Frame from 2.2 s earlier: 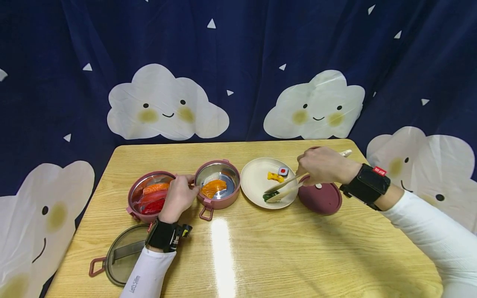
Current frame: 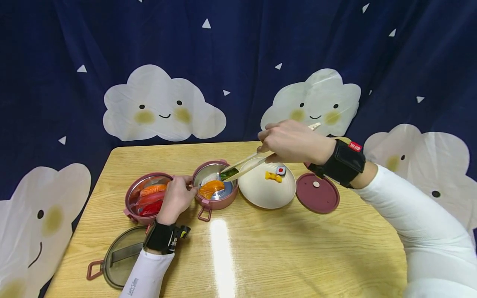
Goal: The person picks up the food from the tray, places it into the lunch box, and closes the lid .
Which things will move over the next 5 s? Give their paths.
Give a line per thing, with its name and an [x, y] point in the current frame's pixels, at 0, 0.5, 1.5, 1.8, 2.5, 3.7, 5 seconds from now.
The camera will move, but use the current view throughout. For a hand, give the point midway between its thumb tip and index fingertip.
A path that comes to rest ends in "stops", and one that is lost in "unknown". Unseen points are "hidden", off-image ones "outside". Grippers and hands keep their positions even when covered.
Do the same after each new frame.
cream kitchen tongs: [265, 154] [253, 161] [242, 171] [241, 171] [251, 163] [299, 156] [304, 164]
dark green toy sushi: [229, 174] [225, 181] [219, 193] stops
right hand: [269, 159] [258, 166] [248, 175] [246, 176] [256, 168] [300, 163] [309, 171]

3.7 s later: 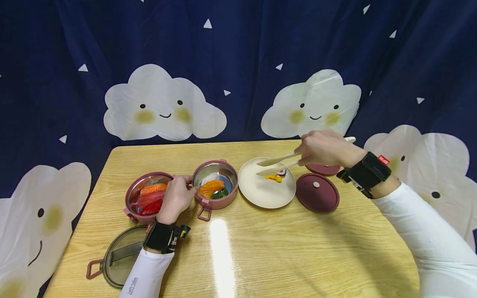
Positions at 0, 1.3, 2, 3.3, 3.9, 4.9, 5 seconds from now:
cream kitchen tongs: [300, 156] [304, 164] [302, 162] [278, 156] [254, 155] [248, 163] [248, 163]
yellow toy egg sushi: [274, 178] [273, 177] [270, 175] [239, 170] [218, 170] [223, 176] [223, 176]
right hand: [300, 163] [310, 171] [304, 169] [277, 160] [255, 159] [252, 166] [252, 166]

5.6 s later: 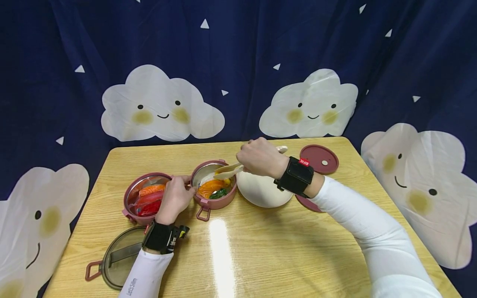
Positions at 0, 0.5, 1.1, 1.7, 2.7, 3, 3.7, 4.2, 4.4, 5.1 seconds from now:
cream kitchen tongs: [244, 165] [247, 164] [276, 151] [301, 154] [310, 162] [310, 161] [309, 162] [307, 160] [305, 161] [292, 154]
toy maki roll with red center: [280, 172] [280, 172] [280, 172] [280, 172] [280, 172] [279, 171] [277, 172] [272, 171] [269, 170] [251, 166]
right hand: [251, 165] [252, 167] [275, 158] [301, 161] [313, 166] [313, 166] [308, 166] [308, 168] [307, 167] [292, 162]

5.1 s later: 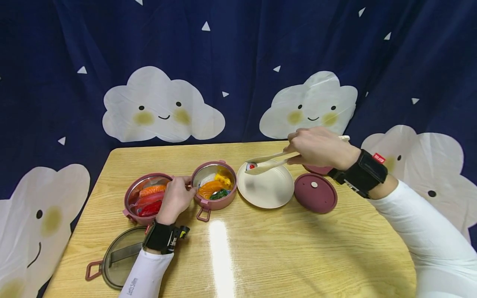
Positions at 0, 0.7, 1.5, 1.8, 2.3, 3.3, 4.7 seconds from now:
cream kitchen tongs: [292, 156] [265, 156] [248, 167] [246, 167] [245, 166] [273, 149] [286, 192]
toy maki roll with red center: [251, 167] [229, 173] [223, 184] stops
right hand: [291, 163] [267, 165] [254, 171] [251, 170] [251, 169] [270, 153] [285, 191]

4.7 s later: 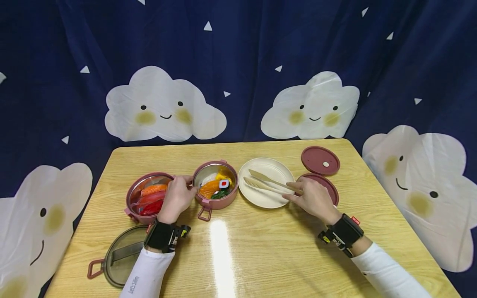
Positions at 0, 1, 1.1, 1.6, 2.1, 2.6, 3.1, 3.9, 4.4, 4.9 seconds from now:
round maroon lid with white valve: [323, 187] [323, 187] [323, 187] [323, 187] [323, 187] [323, 187] [317, 192] [318, 191] [321, 180] [315, 165]
right hand: [286, 191] [282, 194] [283, 194] [303, 183] [318, 174] [328, 181] [332, 187] [334, 183] [340, 170] [332, 156]

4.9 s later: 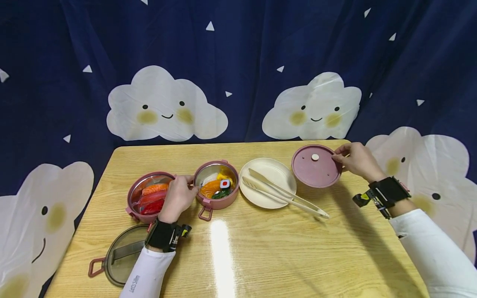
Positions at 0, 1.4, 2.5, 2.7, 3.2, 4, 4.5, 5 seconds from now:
round maroon lid with white valve: [317, 166] [252, 169] [226, 177] [223, 178] [218, 179] stops
right hand: [334, 157] [267, 155] [241, 164] [238, 165] [233, 166] stops

